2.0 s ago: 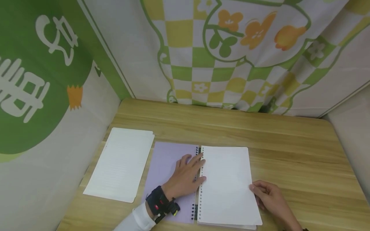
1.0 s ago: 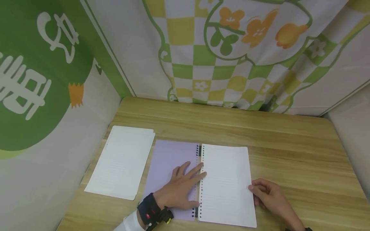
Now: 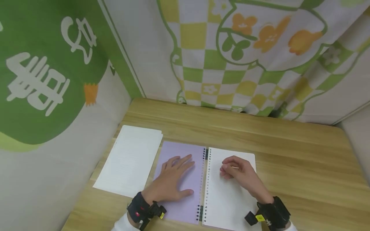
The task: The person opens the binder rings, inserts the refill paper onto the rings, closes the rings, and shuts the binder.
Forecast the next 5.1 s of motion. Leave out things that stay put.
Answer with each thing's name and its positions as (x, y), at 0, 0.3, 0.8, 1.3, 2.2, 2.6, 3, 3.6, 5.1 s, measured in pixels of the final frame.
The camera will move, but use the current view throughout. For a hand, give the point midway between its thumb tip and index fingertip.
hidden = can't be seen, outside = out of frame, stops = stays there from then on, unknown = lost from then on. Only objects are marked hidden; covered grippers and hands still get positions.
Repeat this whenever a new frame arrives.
white punched refill sheet: (131, 160) (131, 160) (131, 160) (130, 159) (130, 159) (134, 159) (148, 161) (189, 166) (236, 191)
left hand: (188, 175) (163, 158) (125, 146) (122, 150) (117, 149) (111, 149) (124, 151) (163, 156) (203, 165)
right hand: (217, 164) (194, 158) (157, 158) (150, 153) (144, 160) (147, 158) (165, 158) (208, 164) (250, 187)

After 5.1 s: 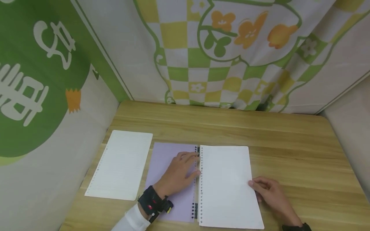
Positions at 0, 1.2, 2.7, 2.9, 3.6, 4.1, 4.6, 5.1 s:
left hand: (195, 163) (196, 184) (170, 163) (149, 152) (112, 155) (110, 155) (105, 153) (105, 154)
right hand: (242, 181) (240, 178) (206, 160) (182, 156) (145, 158) (141, 158) (139, 160) (135, 159)

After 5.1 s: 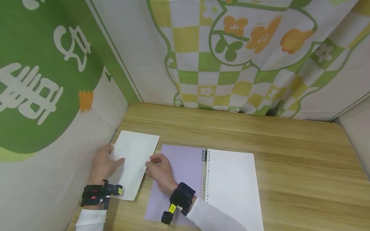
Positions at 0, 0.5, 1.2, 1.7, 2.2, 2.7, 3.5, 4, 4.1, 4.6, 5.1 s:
white punched refill sheet: (128, 164) (127, 164) (134, 164) (164, 168) (199, 173) (228, 186) (234, 189) stops
left hand: (114, 153) (115, 154) (116, 153) (141, 161) (171, 164) (194, 170) (205, 171) (205, 173) (205, 176) (206, 189) (205, 194)
right hand: (143, 160) (142, 159) (151, 163) (181, 164) (215, 170) (241, 181) (247, 185) stops

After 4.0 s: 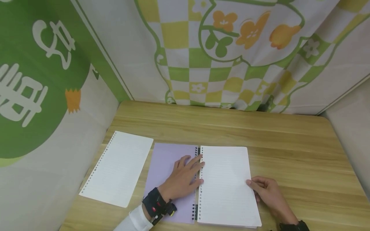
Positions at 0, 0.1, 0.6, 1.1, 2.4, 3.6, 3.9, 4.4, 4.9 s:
left hand: (198, 170) (199, 173) (199, 187) (199, 191) (122, 147) (108, 155) (107, 154) (101, 153) (96, 154)
right hand: (240, 180) (240, 180) (240, 180) (240, 181) (155, 158) (134, 158) (134, 159) (132, 162) (135, 159)

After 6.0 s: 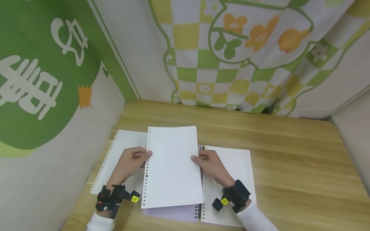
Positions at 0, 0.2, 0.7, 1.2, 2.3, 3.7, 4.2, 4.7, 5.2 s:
white punched refill sheet: (172, 166) (190, 167) (223, 179) (235, 186) (231, 184) stops
left hand: (148, 152) (163, 154) (192, 164) (198, 169) (202, 166) (201, 188) (174, 159) (122, 145) (111, 153)
right hand: (188, 159) (204, 160) (233, 172) (245, 180) (241, 177) (248, 177) (215, 159) (158, 159) (139, 165)

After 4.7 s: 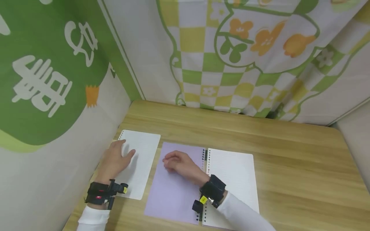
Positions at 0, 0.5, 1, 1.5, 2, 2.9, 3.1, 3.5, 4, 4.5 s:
white punched refill sheet: (130, 164) (129, 163) (130, 162) (133, 161) (154, 162) (215, 173) (225, 178) (235, 186) stops
left hand: (126, 145) (115, 153) (108, 150) (110, 149) (133, 151) (186, 161) (194, 164) (198, 165) (205, 168) (206, 168)
right hand: (161, 160) (143, 165) (147, 162) (153, 158) (172, 156) (229, 168) (237, 172) (248, 178) stops

